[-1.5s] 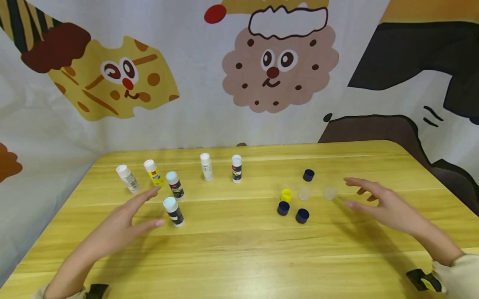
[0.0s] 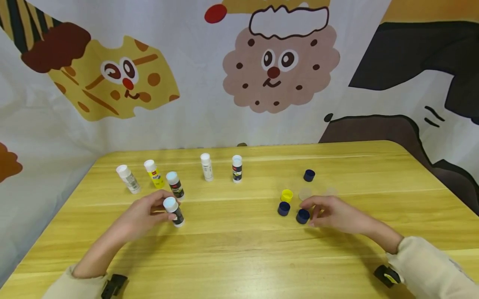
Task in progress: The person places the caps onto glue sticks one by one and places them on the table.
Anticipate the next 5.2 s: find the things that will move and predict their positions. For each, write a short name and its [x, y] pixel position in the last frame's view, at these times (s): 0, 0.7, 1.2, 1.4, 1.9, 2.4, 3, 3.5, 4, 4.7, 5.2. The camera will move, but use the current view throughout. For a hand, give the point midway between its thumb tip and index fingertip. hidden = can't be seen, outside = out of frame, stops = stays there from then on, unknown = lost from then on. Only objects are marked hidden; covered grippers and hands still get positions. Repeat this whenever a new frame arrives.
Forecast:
navy glue stick: [174, 212] [175, 213] [183, 211] [187, 210] [199, 205] [210, 202] [223, 199] [229, 199] [231, 197] [234, 193] [235, 192]
navy glue stick cap: [303, 216] [303, 217] [305, 212] [305, 209] [299, 203] [291, 197] [279, 193] [267, 192] [258, 189] stops
left hand: [177, 210] [177, 211] [186, 208] [192, 206] [206, 203] [217, 202] [229, 201] [236, 202] [239, 199] [240, 195] [243, 195]
right hand: [306, 217] [306, 218] [308, 214] [308, 210] [301, 205] [291, 199] [279, 197] [266, 194] [256, 192] [254, 192] unknown

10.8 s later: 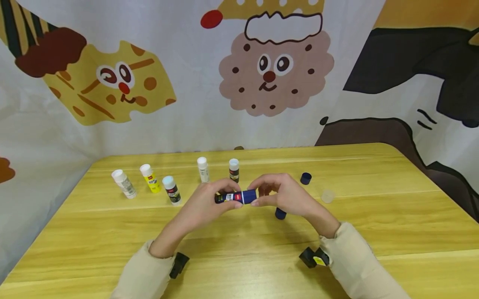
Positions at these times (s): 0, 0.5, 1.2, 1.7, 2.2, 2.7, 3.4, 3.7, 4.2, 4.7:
navy glue stick: [231, 198] [231, 194] [235, 199] [244, 205] [251, 196] [256, 192] [267, 179] [270, 176] [270, 171] [270, 165]
navy glue stick cap: [249, 196] [249, 193] [250, 192] [255, 190] [260, 181] [264, 176] [273, 164] [275, 161] [274, 157] [273, 151]
left hand: [243, 199] [243, 196] [245, 199] [241, 198] [237, 195] [233, 195] [222, 199] [217, 199] [205, 201] [194, 203]
right hand: [250, 197] [252, 194] [251, 195] [254, 193] [258, 186] [262, 180] [272, 167] [274, 163] [273, 159] [272, 153]

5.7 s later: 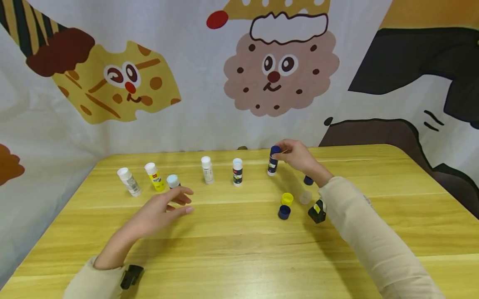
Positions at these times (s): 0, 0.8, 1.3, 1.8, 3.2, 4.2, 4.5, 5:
left hand: [194, 201] [189, 200] [188, 200] [184, 201] [169, 199] [170, 188] [172, 186] [175, 186]
right hand: [274, 153] [280, 150] [285, 150] [288, 150] [290, 179] [289, 205] [288, 208] [285, 212]

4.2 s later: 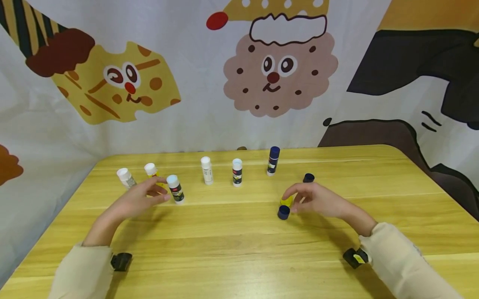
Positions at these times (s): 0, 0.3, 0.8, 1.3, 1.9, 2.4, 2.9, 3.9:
navy glue stick: [176, 189] [176, 189] [176, 189] [176, 190] [175, 190] [174, 190] [174, 193] [193, 194]
navy glue stick cap: [284, 213] [284, 213] [284, 213] [283, 212] [283, 212] [284, 211] [284, 206] [275, 199]
left hand: [170, 188] [171, 187] [174, 186] [176, 186] [177, 186] [178, 187] [178, 190] [202, 193]
right hand: [288, 205] [288, 208] [285, 212] [283, 212] [285, 212] [285, 209] [284, 205] [276, 198]

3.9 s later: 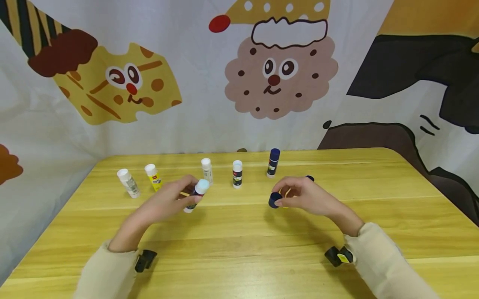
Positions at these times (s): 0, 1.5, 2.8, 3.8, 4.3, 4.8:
navy glue stick: [197, 194] [230, 198] [238, 205] stops
navy glue stick cap: [275, 200] [261, 198] [260, 200] [257, 200] [256, 201] [254, 203]
left hand: [203, 194] [237, 202] [244, 208] stops
right hand: [276, 200] [259, 200] [256, 203] stops

